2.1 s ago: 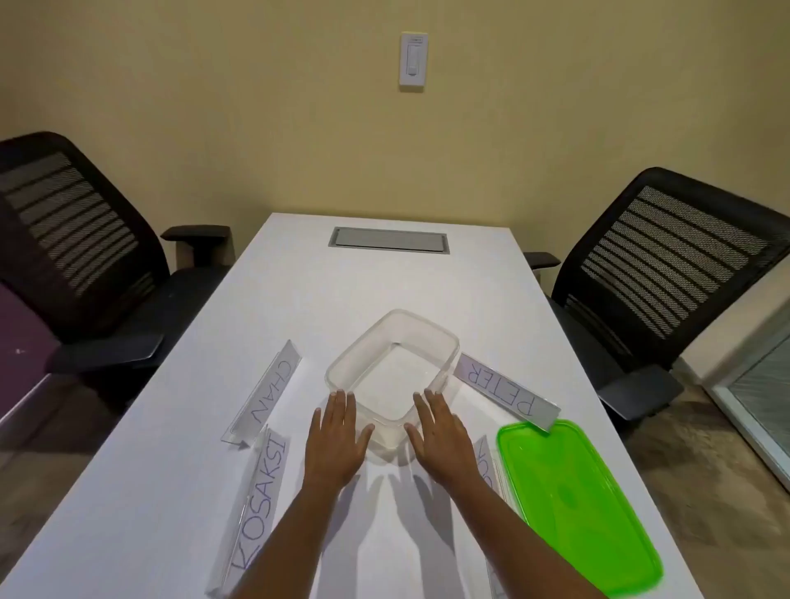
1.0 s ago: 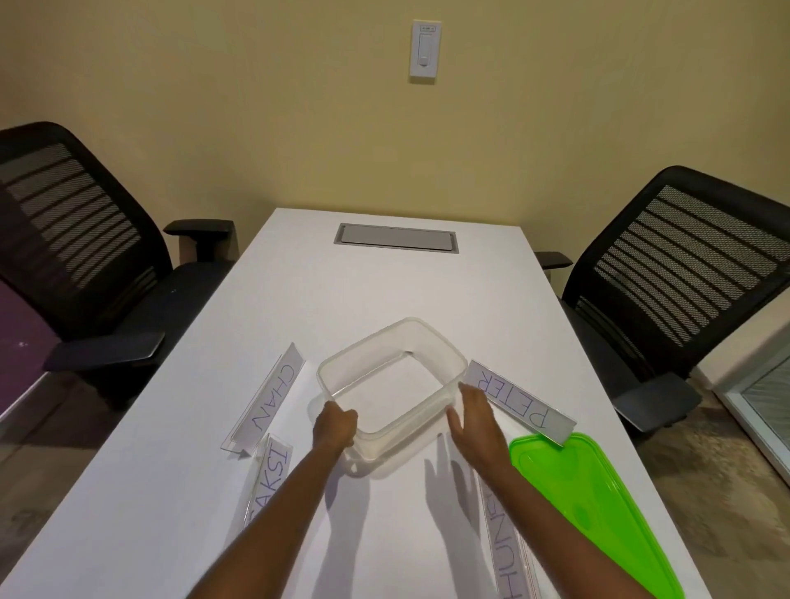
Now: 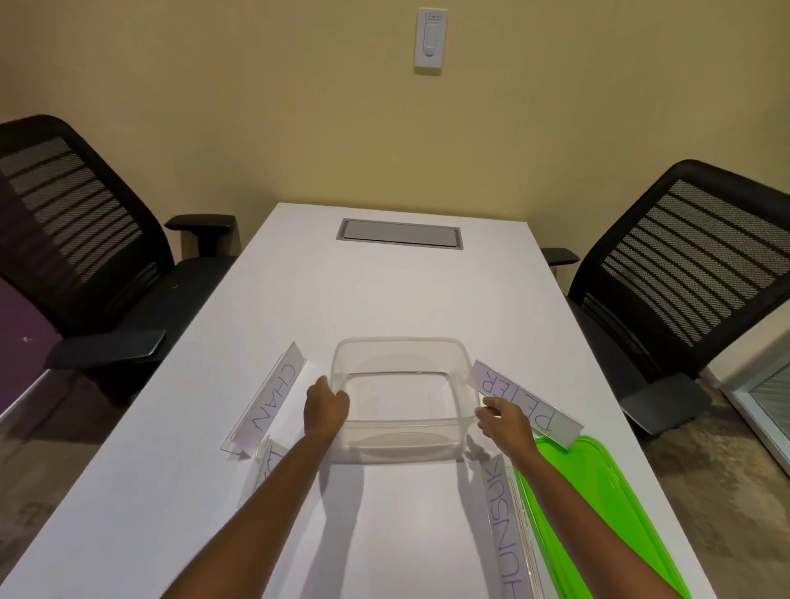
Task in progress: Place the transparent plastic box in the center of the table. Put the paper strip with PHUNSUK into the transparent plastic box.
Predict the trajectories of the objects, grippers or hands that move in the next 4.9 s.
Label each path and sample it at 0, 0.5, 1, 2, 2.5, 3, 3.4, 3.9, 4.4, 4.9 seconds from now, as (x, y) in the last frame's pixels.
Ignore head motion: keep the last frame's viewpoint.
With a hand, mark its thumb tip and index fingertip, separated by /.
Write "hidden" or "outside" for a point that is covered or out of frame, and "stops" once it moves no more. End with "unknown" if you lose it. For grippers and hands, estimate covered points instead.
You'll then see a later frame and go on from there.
PHUNSUK name strip: (506, 529) (506, 529) (493, 552) (451, 536) (431, 515) (441, 500) (459, 428) (414, 377) (404, 363) (410, 378)
left hand: (335, 394)/(332, 387) (457, 506)/(468, 466) (493, 535)/(474, 490) (411, 500)/(399, 510) (361, 502)/(376, 510) (374, 481)/(380, 485) (379, 422)/(378, 400) (355, 363)/(350, 359) (342, 364)/(344, 351) (369, 375)/(361, 372)
right hand: (479, 413)/(483, 405) (514, 487)/(521, 476) (495, 514)/(486, 514) (502, 502)/(508, 523) (499, 513)/(488, 490) (512, 493)/(500, 455) (525, 415)/(516, 403) (474, 370)/(481, 354) (461, 363)/(455, 342) (462, 365)/(453, 375)

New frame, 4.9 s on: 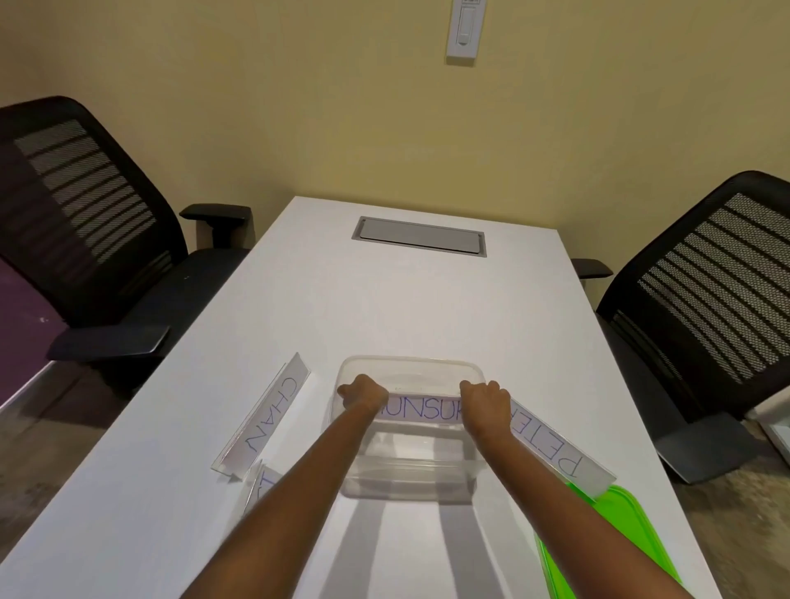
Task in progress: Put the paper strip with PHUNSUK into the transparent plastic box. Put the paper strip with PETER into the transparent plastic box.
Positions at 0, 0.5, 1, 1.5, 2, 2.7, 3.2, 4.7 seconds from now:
PETER name strip: (553, 447) (553, 447) (553, 447) (553, 447) (553, 447) (565, 453) (574, 456) (573, 426)
left hand: (375, 398)/(367, 392) (378, 399)/(364, 394) (376, 397)/(365, 394) (385, 398)/(365, 389) (389, 413)/(391, 411) (481, 415)/(483, 383) (547, 459)/(550, 423) (587, 458)/(562, 438)
right hand: (479, 396)/(468, 407) (468, 398)/(460, 406) (462, 402)/(459, 391) (461, 408)/(454, 390) (455, 418)/(443, 397) (535, 427)/(517, 404) (593, 471)/(589, 449) (565, 474)/(555, 465)

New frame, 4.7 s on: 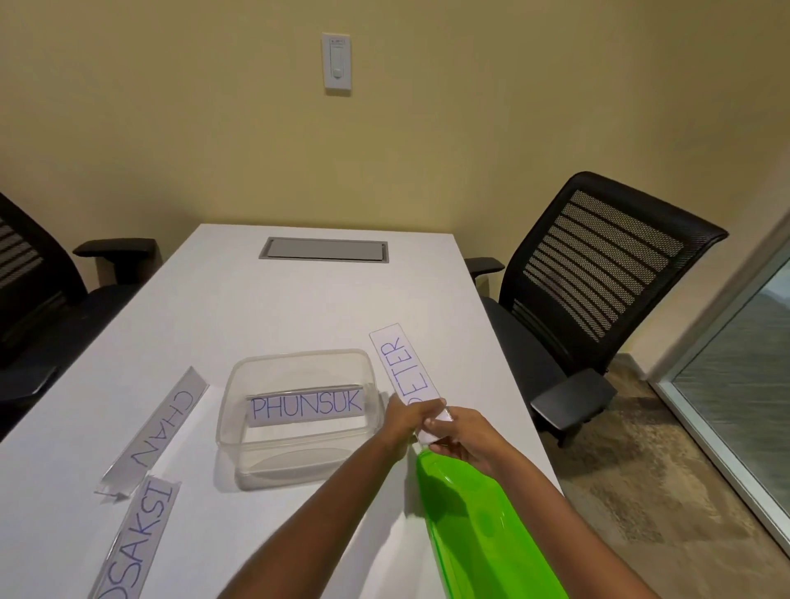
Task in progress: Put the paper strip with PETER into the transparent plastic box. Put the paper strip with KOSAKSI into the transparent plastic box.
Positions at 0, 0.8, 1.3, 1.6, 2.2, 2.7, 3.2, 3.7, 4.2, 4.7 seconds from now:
PETER name strip: (409, 377) (365, 370) (345, 388) (332, 387) (310, 403) (299, 426) (299, 431) (282, 435) stops
KOSAKSI name strip: (133, 550) (133, 550) (133, 550) (133, 550) (133, 550) (133, 550) (133, 550) (133, 550) (88, 588) (103, 589)
left hand: (442, 409)/(430, 400) (362, 413)/(363, 399) (324, 417)/(326, 409) (275, 393)/(269, 398) (244, 405)/(244, 406) (251, 413)/(251, 406) (255, 423)/(254, 414) (191, 421)/(192, 406) (123, 534)/(114, 527) (137, 543)/(129, 558)
right hand: (423, 426)/(417, 421) (398, 336)/(413, 308) (397, 345)/(392, 345) (392, 365)/(390, 363) (357, 389)/(363, 392) (339, 413)/(342, 413) (341, 419)/(338, 422) (281, 414)/(266, 414) (184, 543)/(182, 525) (167, 586)/(147, 594)

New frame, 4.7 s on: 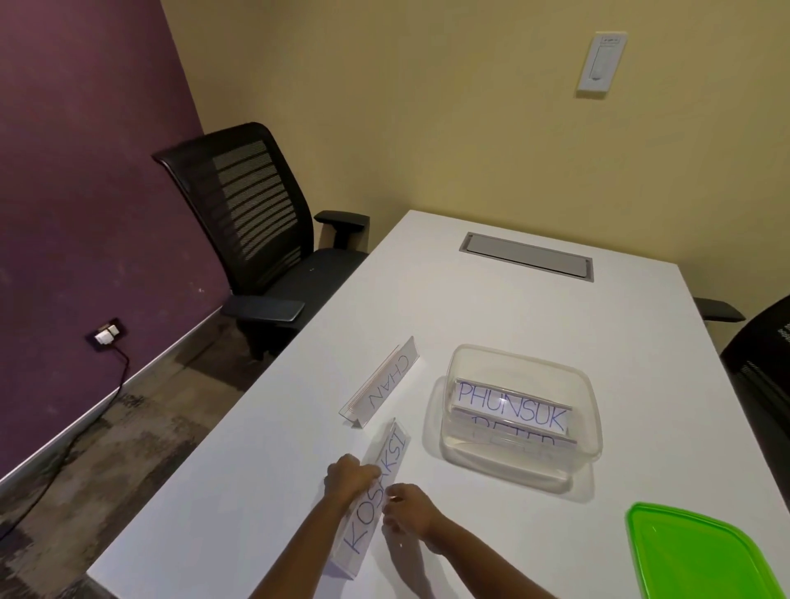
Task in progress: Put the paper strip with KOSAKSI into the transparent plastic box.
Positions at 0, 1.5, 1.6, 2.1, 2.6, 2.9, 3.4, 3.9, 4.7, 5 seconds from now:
KOSAKSI name strip: (370, 497) (379, 423) (380, 415) (447, 373) (487, 381) (507, 384) (534, 387) (541, 380) (525, 385) (519, 394)
left hand: (376, 469)/(364, 477) (381, 431)/(377, 397) (387, 420)/(382, 387) (392, 367)/(379, 349) (412, 364)/(418, 365) (434, 362)/(437, 361) (462, 358)/(464, 368) (465, 358)/(472, 375) (487, 375)/(470, 361) (487, 391)/(468, 375)
right hand: (395, 515)/(386, 514) (418, 384)/(424, 391) (423, 379)/(433, 388) (506, 352)/(511, 367) (562, 376)/(552, 379) (586, 391)/(577, 396) (601, 403)/(604, 406) (605, 397)/(600, 388) (561, 400)/(573, 401) (548, 406)/(567, 402)

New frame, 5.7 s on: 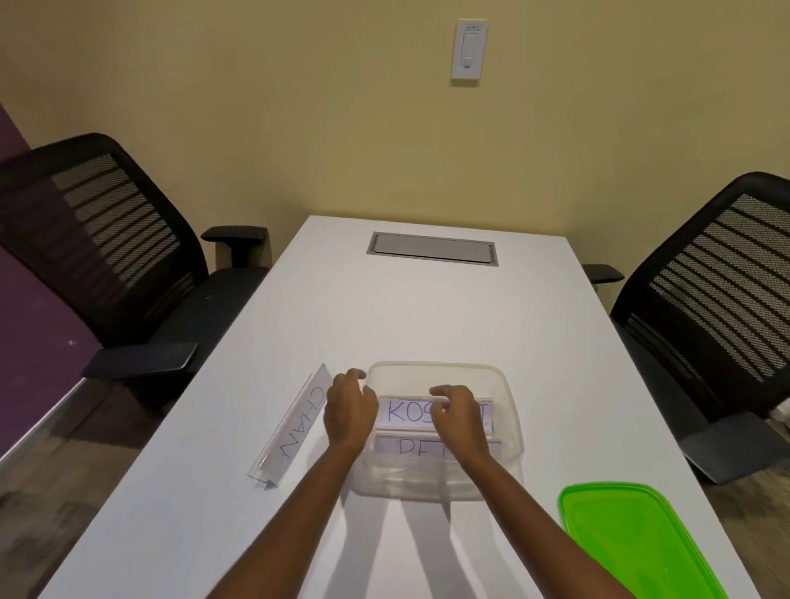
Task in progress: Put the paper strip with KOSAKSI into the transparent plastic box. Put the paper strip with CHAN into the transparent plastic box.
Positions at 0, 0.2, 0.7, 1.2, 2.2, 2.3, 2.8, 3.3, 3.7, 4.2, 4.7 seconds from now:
CHAN name strip: (294, 426) (294, 426) (303, 419) (305, 404) (330, 373) (345, 387) (418, 410) (439, 423) (440, 431) (435, 445) (435, 446)
left hand: (363, 385)/(359, 374) (317, 407)/(309, 390) (271, 457)/(269, 457) (273, 448)/(285, 451) (329, 404)/(321, 411) (308, 396)/(298, 410) (339, 417)/(344, 408) (372, 416)/(369, 381) (377, 410)/(378, 405) (376, 416)/(380, 418) (380, 417)/(382, 413)
right hand: (438, 405)/(433, 392) (386, 408)/(373, 401) (309, 487)/(315, 472) (318, 493)/(331, 482) (390, 398)/(390, 384) (410, 397)/(408, 382) (485, 394)/(488, 383) (509, 422)/(501, 403) (513, 421)/(504, 412) (498, 420)/(489, 418) (491, 429)/(483, 421)

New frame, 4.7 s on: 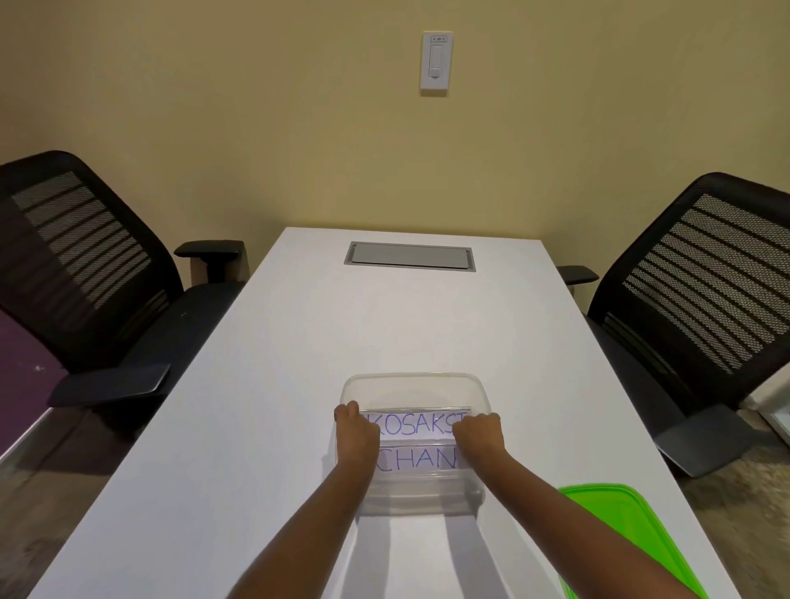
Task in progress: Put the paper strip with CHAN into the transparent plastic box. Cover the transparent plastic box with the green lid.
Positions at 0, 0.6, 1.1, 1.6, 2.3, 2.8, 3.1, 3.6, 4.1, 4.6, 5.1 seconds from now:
green plastic lid: (626, 552) (626, 552) outside (644, 556) (536, 387) (450, 390) (417, 408) (416, 417) stops
left hand: (358, 432)/(360, 428) (444, 487)/(457, 469) (509, 542)/(510, 522) (526, 528)/(520, 511) (492, 453)/(487, 430) (375, 423)/(366, 397) (343, 432)/(338, 416) (349, 429)/(335, 421) (352, 449)/(342, 438) (350, 460)/(347, 460) (345, 464)/(339, 466)
right hand: (470, 438)/(463, 430) (550, 477)/(541, 470) (556, 578)/(572, 562) (612, 519)/(617, 519) (589, 413)/(575, 408) (534, 412)/(531, 399) (490, 435)/(492, 431) (487, 433)/(502, 428) (485, 447)/(492, 454) (485, 454)/(502, 460) (487, 460)/(497, 465)

